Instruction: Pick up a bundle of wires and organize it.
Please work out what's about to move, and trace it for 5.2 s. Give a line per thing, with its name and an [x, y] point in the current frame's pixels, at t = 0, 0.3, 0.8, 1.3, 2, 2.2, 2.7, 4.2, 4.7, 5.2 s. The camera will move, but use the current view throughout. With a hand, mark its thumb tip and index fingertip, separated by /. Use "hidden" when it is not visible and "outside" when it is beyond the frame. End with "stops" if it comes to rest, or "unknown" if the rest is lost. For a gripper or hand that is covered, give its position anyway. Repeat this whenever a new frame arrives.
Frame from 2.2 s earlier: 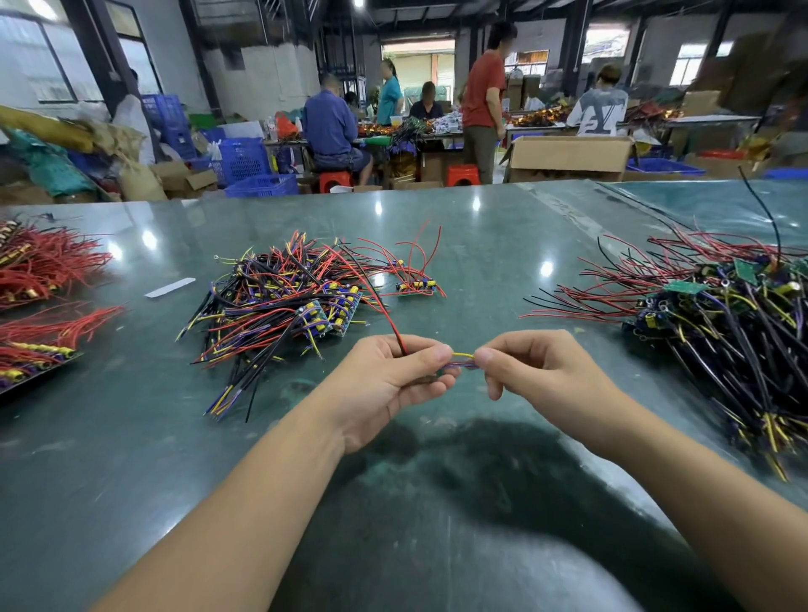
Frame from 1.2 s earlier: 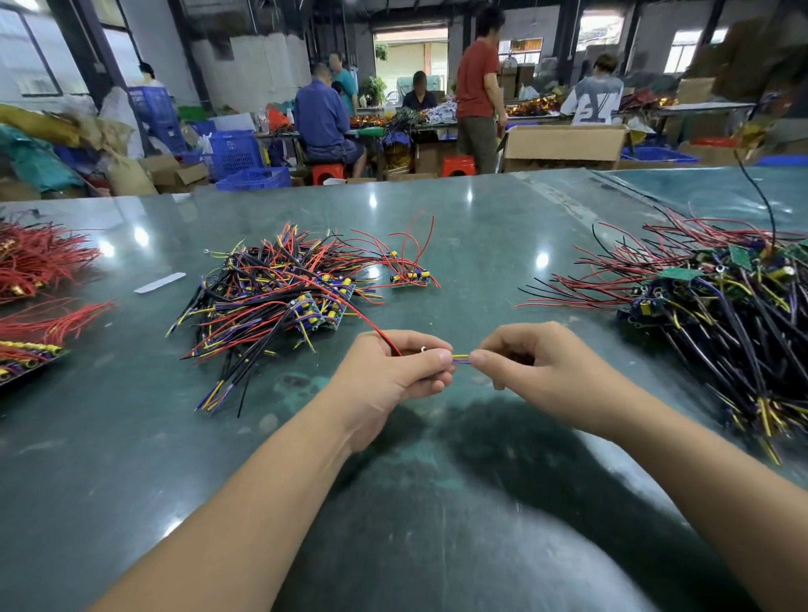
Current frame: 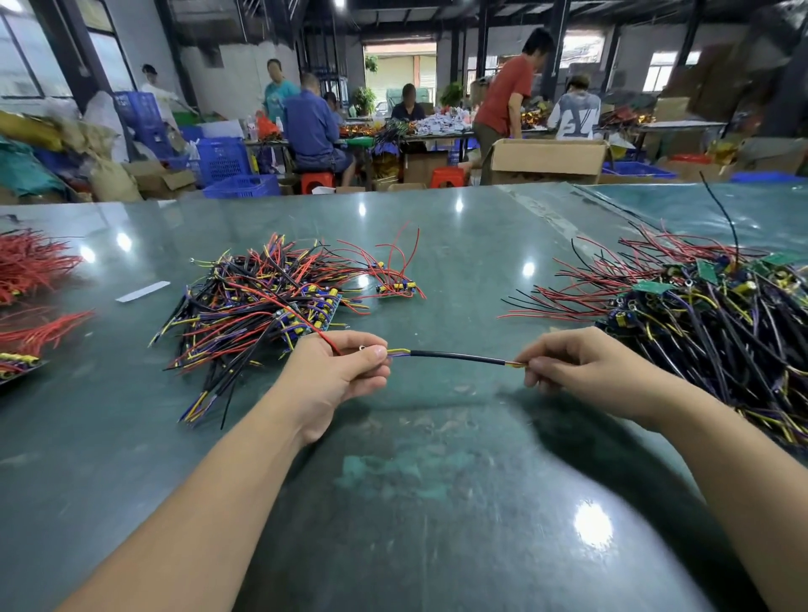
small circuit board with red wires and black cable: [376, 355] [383, 356] [414, 371] [415, 361] [432, 355] [433, 350] [433, 350] [443, 357] [434, 359] [414, 357]
left hand: [384, 353]/[387, 350] [393, 355]/[396, 352] [430, 377]/[433, 369] [409, 328]/[439, 342] [407, 321]/[438, 339] [399, 313]/[419, 332] [319, 299]/[334, 313] [441, 357]/[447, 348] [437, 351]/[434, 352] [428, 348]/[421, 355]
right hand: [531, 362]/[513, 370] [534, 339]/[518, 345] [444, 372]/[454, 401] [454, 356]/[450, 387] [459, 343]/[458, 383] [456, 341]/[462, 387] [456, 343]/[458, 381] [468, 324]/[472, 382] [456, 334]/[454, 377] [438, 355]/[436, 385]

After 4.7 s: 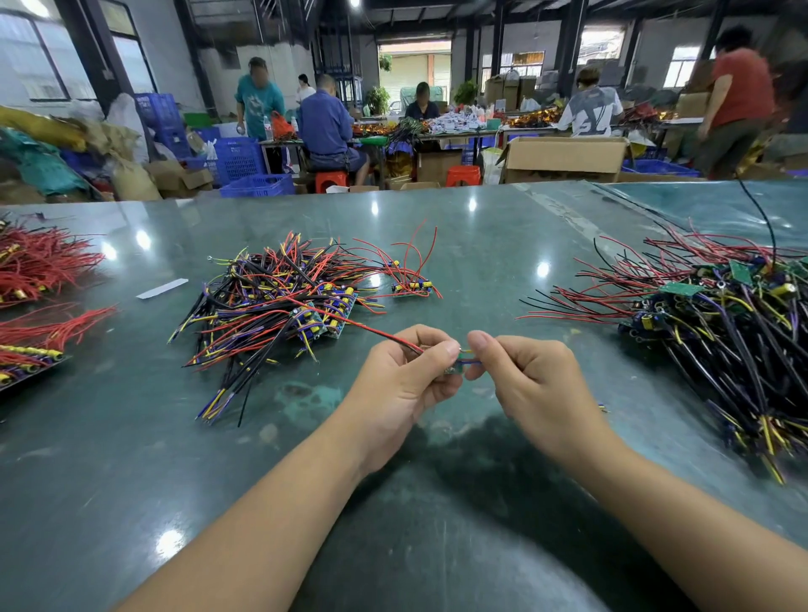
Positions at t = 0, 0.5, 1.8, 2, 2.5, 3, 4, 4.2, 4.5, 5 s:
small circuit board with red wires and black cable: [454, 361] [432, 359] hidden hidden hidden hidden hidden hidden hidden hidden
small circuit board with red wires and black cable: hidden hidden hidden hidden [407, 326] [477, 339] [485, 358] [479, 360] [480, 365] [476, 370]
small circuit board with red wires and black cable: hidden hidden hidden hidden [408, 310] [463, 339] [467, 356] [463, 358] [463, 362] [459, 368]
left hand: [457, 352]/[453, 354] [447, 349]/[441, 357] [338, 315]/[342, 289] [291, 320]/[290, 291] [390, 332]/[399, 308] [421, 324]/[409, 301] [457, 367]/[466, 357] [460, 365]/[469, 361] [458, 364]/[464, 361] [455, 369]/[468, 356]
right hand: [478, 336]/[474, 380] [458, 357]/[456, 387] [660, 302]/[677, 282] [519, 353]/[512, 330] [471, 353]/[460, 335] [487, 339]/[475, 333] [486, 352]/[470, 357] [472, 353]/[469, 358] [473, 354]/[471, 362] [470, 360]/[468, 368]

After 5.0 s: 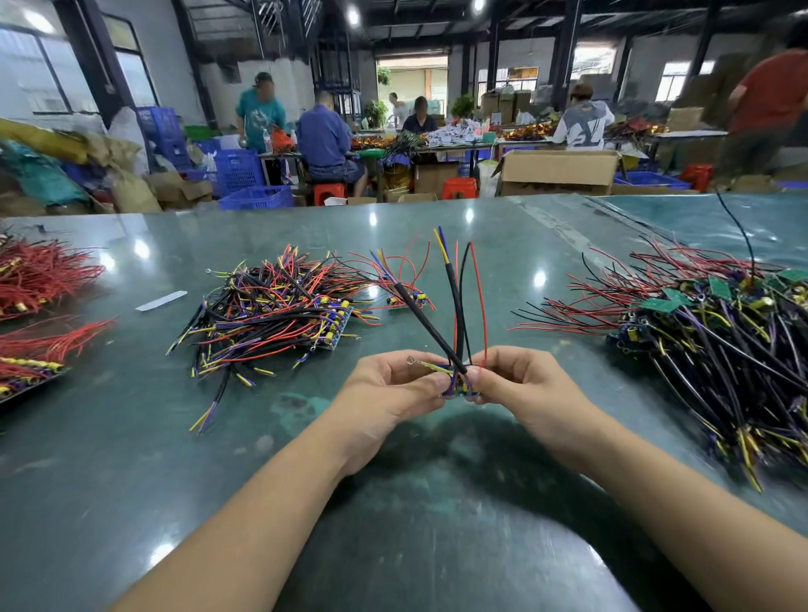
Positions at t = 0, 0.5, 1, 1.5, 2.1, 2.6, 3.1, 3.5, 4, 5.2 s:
small circuit board with red wires and black cable: [467, 381] [469, 375] [490, 361] [465, 411] [457, 422] [452, 422] [464, 433] [465, 397] [434, 370] [430, 367]
small circuit board with red wires and black cable: [449, 380] [445, 375] [362, 345] [346, 347] stops
left hand: [447, 380]/[459, 368] [436, 373]/[447, 357] [361, 338]/[345, 323] [447, 396]/[467, 377] [459, 367]/[469, 390] [394, 335]/[408, 338] [328, 318]/[344, 322] [444, 366]/[464, 358] [425, 345]/[426, 352] [433, 345]/[444, 363]
right hand: [461, 372]/[459, 379] [473, 365]/[455, 370] [486, 357]/[481, 358] [456, 404]/[450, 417] [445, 421]/[438, 424] [448, 426]/[437, 426] [463, 435]/[448, 439] [453, 398]/[450, 398] [448, 395]/[453, 389] [463, 374]/[463, 385]

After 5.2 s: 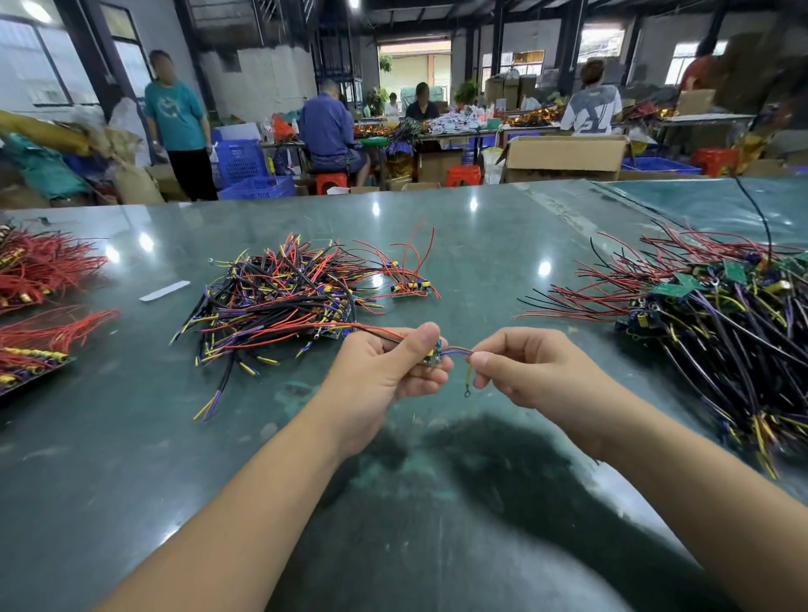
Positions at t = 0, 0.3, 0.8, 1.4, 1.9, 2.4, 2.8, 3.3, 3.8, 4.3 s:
left hand: [438, 330]/[450, 349] [423, 318]/[447, 340] [423, 316]/[435, 343] [421, 318]/[436, 339] [419, 321]/[432, 341] [432, 323]/[453, 337] [434, 336]/[437, 335] [443, 360]/[444, 354] [440, 355]/[443, 352] [448, 357]/[454, 355]
right hand: [469, 359]/[469, 370] [460, 352]/[460, 364] [476, 353]/[463, 356] [456, 357]/[472, 376] [448, 364]/[456, 366] [477, 330]/[481, 367] [459, 345]/[464, 360] [470, 354]/[474, 377] [467, 353]/[475, 375] [467, 343]/[470, 369]

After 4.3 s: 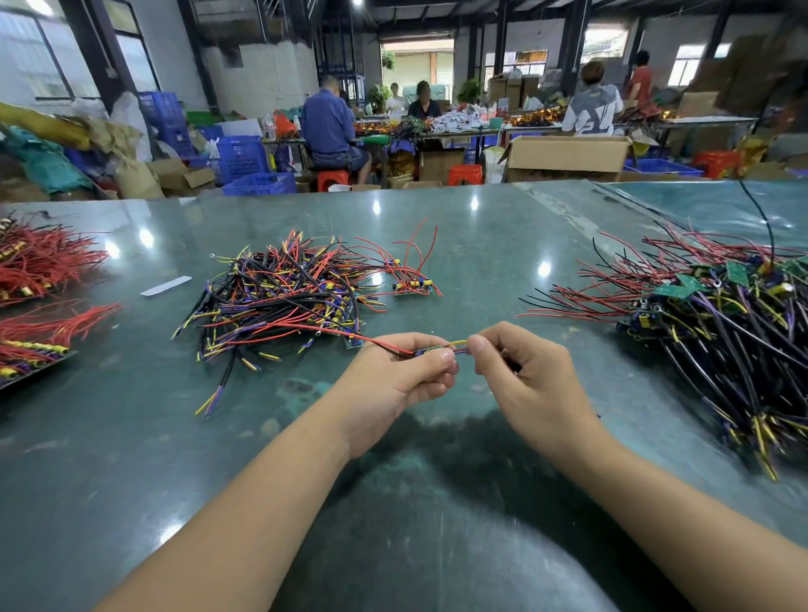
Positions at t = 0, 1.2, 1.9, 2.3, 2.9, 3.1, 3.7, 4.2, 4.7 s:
small circuit board with red wires and black cable: [436, 352] [404, 343] [393, 347] [365, 328] [368, 331] [367, 332] [358, 330] stops
left hand: [450, 355]/[457, 354] [424, 332]/[429, 341] [403, 327]/[409, 338] [367, 314]/[374, 322] [372, 315]/[379, 323] [371, 316]/[378, 322] [362, 310]/[371, 317] [357, 309]/[365, 319] [362, 314]/[368, 319]
right hand: [469, 342]/[472, 367] [471, 357]/[481, 382] [471, 345]/[532, 384] [502, 350]/[506, 361] [491, 375]/[493, 382] [505, 357]/[516, 372] [503, 362]/[511, 369] [506, 348]/[519, 361] [497, 367]/[505, 357]

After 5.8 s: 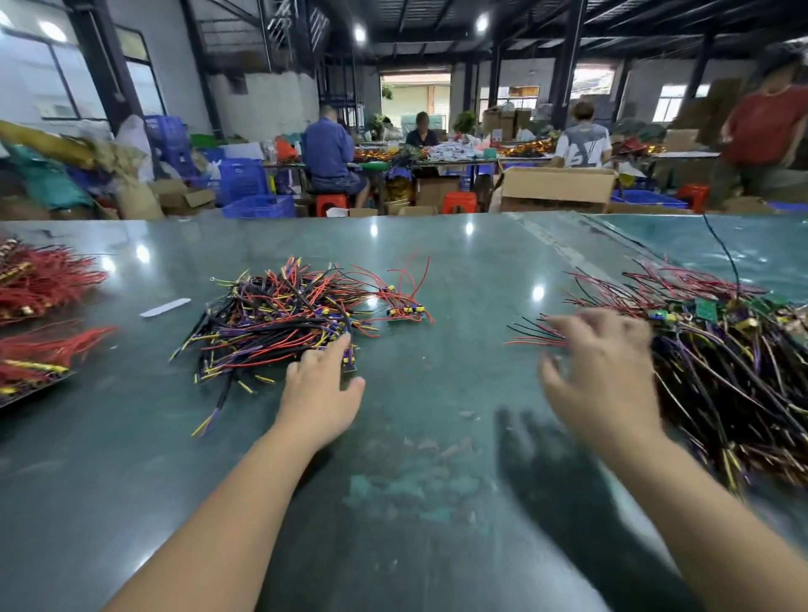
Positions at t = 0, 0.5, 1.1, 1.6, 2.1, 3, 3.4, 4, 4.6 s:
small circuit board with red wires and black cable: hidden [368, 365] [477, 385] [446, 397] [437, 405] [450, 382] [440, 384] [437, 394] [437, 392]
left hand: [357, 374]/[347, 336] [376, 372]/[377, 355] [391, 391]/[424, 397] [433, 379]/[446, 373] [433, 391]/[443, 389] [414, 364]/[424, 372] [424, 361]/[431, 377] [426, 363]/[435, 374] [430, 364]/[447, 351]
right hand: [548, 356]/[554, 327] [473, 386]/[459, 382] [478, 368]/[471, 380] [445, 386]/[442, 387] [425, 425]/[423, 405] [447, 383]/[473, 385] [442, 386]/[465, 385] [439, 391]/[459, 392] [437, 389]/[457, 391]

